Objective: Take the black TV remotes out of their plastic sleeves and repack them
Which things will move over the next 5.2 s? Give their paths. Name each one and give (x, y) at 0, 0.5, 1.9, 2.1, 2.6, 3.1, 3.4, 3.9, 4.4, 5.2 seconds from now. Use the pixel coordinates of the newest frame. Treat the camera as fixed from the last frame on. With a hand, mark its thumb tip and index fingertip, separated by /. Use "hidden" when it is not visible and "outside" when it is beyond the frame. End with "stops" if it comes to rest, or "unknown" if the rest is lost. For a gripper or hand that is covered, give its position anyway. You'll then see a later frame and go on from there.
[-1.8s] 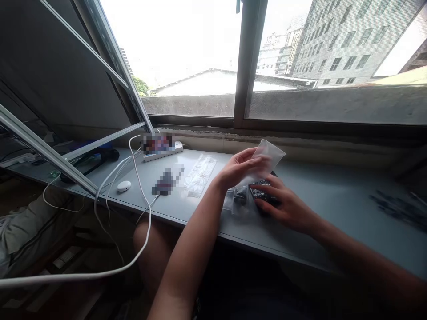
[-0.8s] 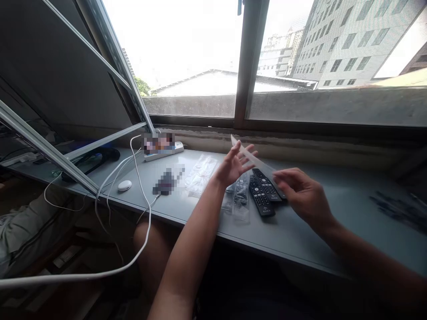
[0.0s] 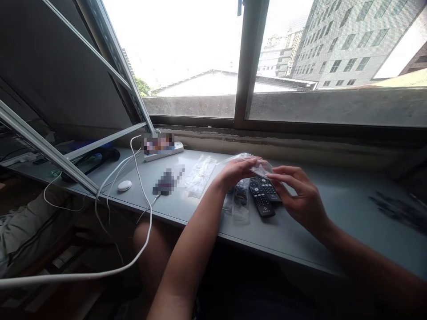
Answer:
clear plastic sleeve: (246, 162) (243, 157) (248, 160) (250, 162) (254, 166) (252, 166) (252, 166) (254, 164) (250, 164) (245, 163)
left hand: (257, 158)/(262, 159) (252, 153)/(254, 154) (267, 163)/(270, 170) (249, 150)/(258, 158) (244, 150)/(256, 154) (235, 147)/(248, 149) (225, 145)/(239, 146) (261, 157)/(265, 155) (256, 155)/(261, 155) (229, 145)/(229, 141)
right hand: (274, 182)/(266, 176) (272, 182)/(274, 162) (263, 190)/(257, 177) (264, 190)/(258, 177) (261, 195)/(255, 177) (260, 197)/(253, 178) (260, 197)/(254, 176) (262, 194)/(258, 170) (262, 195)/(257, 171) (262, 197)/(254, 179)

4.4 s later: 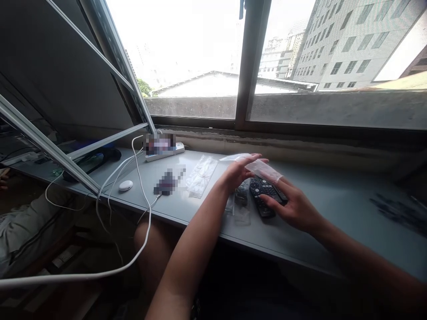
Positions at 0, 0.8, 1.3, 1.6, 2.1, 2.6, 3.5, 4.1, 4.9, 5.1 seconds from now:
clear plastic sleeve: (252, 164) (247, 164) (248, 163) (249, 162) (240, 158) (235, 158) (235, 145) (218, 150) (226, 154) (227, 151)
black TV remote: (280, 188) (280, 188) (280, 188) (280, 188) (280, 188) (275, 184) (270, 168) (258, 165) (271, 172) (275, 169)
left hand: (258, 156)/(262, 156) (231, 146)/(230, 142) (244, 147)/(244, 144) (252, 151)/(252, 147) (240, 146)/(239, 145) (233, 144)/(234, 145) (223, 131)/(226, 131) (214, 139)/(214, 138) (224, 143)/(224, 139) (225, 143)/(226, 139)
right hand: (263, 195)/(258, 171) (263, 198)/(255, 180) (264, 197)/(257, 177) (265, 196)/(258, 176) (273, 187)/(267, 173) (276, 185)/(276, 178) (288, 163)/(272, 168) (282, 165)/(272, 164) (283, 167)/(269, 165) (282, 170)/(269, 168)

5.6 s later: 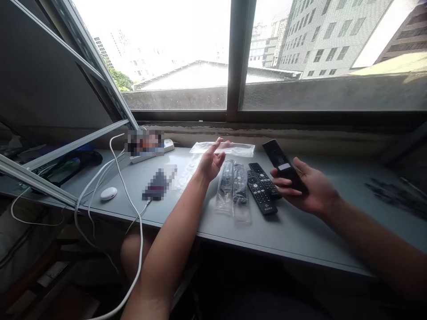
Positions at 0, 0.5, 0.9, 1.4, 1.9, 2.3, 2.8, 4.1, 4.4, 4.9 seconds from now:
black TV remote: (285, 167) (284, 169) (283, 171) (285, 170) (282, 169) (282, 167) (283, 169) (293, 165) (290, 177) (284, 168)
right hand: (290, 160)/(276, 160) (287, 161)/(270, 159) (282, 164)/(272, 162) (283, 166)/(269, 164) (284, 163)/(272, 161) (283, 165)/(271, 162) (283, 165)/(272, 162) (275, 172)/(277, 164) (271, 178)/(270, 171) (282, 163)/(272, 162)

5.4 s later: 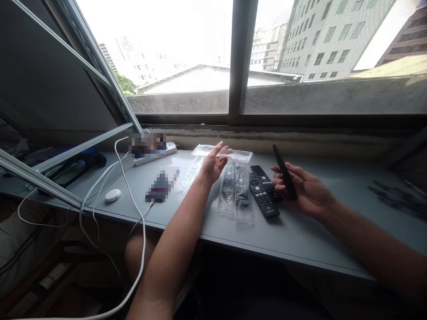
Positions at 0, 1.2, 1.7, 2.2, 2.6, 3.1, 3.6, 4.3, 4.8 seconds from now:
black TV remote: (284, 172) (286, 163) (286, 182) (279, 165) (276, 170) (270, 174) (270, 174) (265, 175) (257, 165)
left hand: (222, 143)/(223, 143) (222, 142)/(223, 143) (222, 143)/(223, 143) (221, 142)/(223, 143) (217, 143)/(218, 143) (217, 141)/(219, 142) (218, 142)/(219, 141) (246, 157)/(246, 154) (236, 149)/(235, 149)
right hand: (284, 166)/(273, 165) (277, 173)/(276, 165) (274, 180)/(276, 174) (277, 172)/(275, 165) (278, 169)/(272, 164) (273, 173)/(267, 169) (273, 173)/(267, 170) (269, 175)/(266, 170) (271, 175)/(270, 171)

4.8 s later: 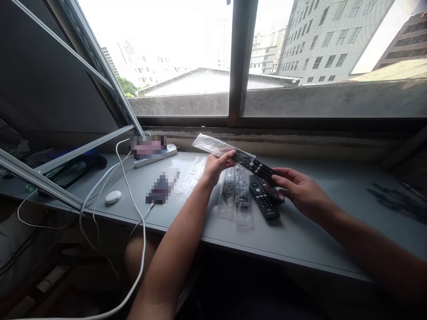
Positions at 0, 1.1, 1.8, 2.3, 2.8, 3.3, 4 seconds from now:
clear plastic sleeve: (224, 149) (238, 156) (240, 158) (231, 156) (230, 154) (232, 156) (240, 158)
black TV remote: (257, 167) (254, 165) (252, 164) (247, 161) (244, 160) (239, 159) (235, 155)
left hand: (237, 151)/(235, 151) (243, 154)/(243, 157) (241, 153)/(239, 156) (232, 150)/(229, 153) (232, 150)/(230, 152) (238, 151)/(235, 155) (247, 158)/(245, 159)
right hand: (270, 176)/(269, 173) (271, 175)/(272, 172) (272, 174)/(274, 171) (277, 171)/(272, 170) (276, 172)/(269, 172) (274, 174)/(264, 174) (278, 177)/(259, 175)

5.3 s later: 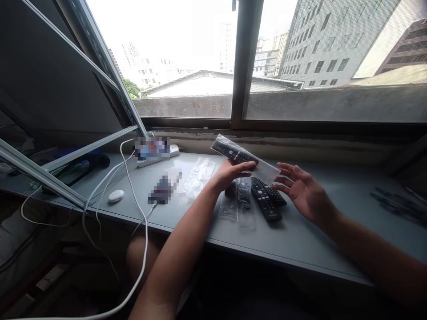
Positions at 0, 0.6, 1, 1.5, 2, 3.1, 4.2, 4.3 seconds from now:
clear plastic sleeve: (245, 159) (252, 166) (257, 166) (263, 166) (258, 174) (275, 181) (260, 185) (260, 186)
black TV remote: (236, 155) (247, 162) (249, 160) (254, 163) (254, 170) (264, 173) (256, 179) (257, 180)
left hand: (255, 163)/(254, 163) (246, 155)/(245, 159) (250, 158)/(249, 159) (250, 155)/(249, 160) (247, 155)/(246, 156) (244, 151)/(244, 148) (249, 159)/(245, 162) (249, 159)/(245, 162)
right hand: (292, 166)/(279, 166) (278, 175)/(279, 175) (281, 172)/(269, 167) (278, 175)/(275, 167) (276, 189)/(267, 185) (275, 179)/(270, 187) (266, 191)/(256, 187) (266, 190)/(257, 190)

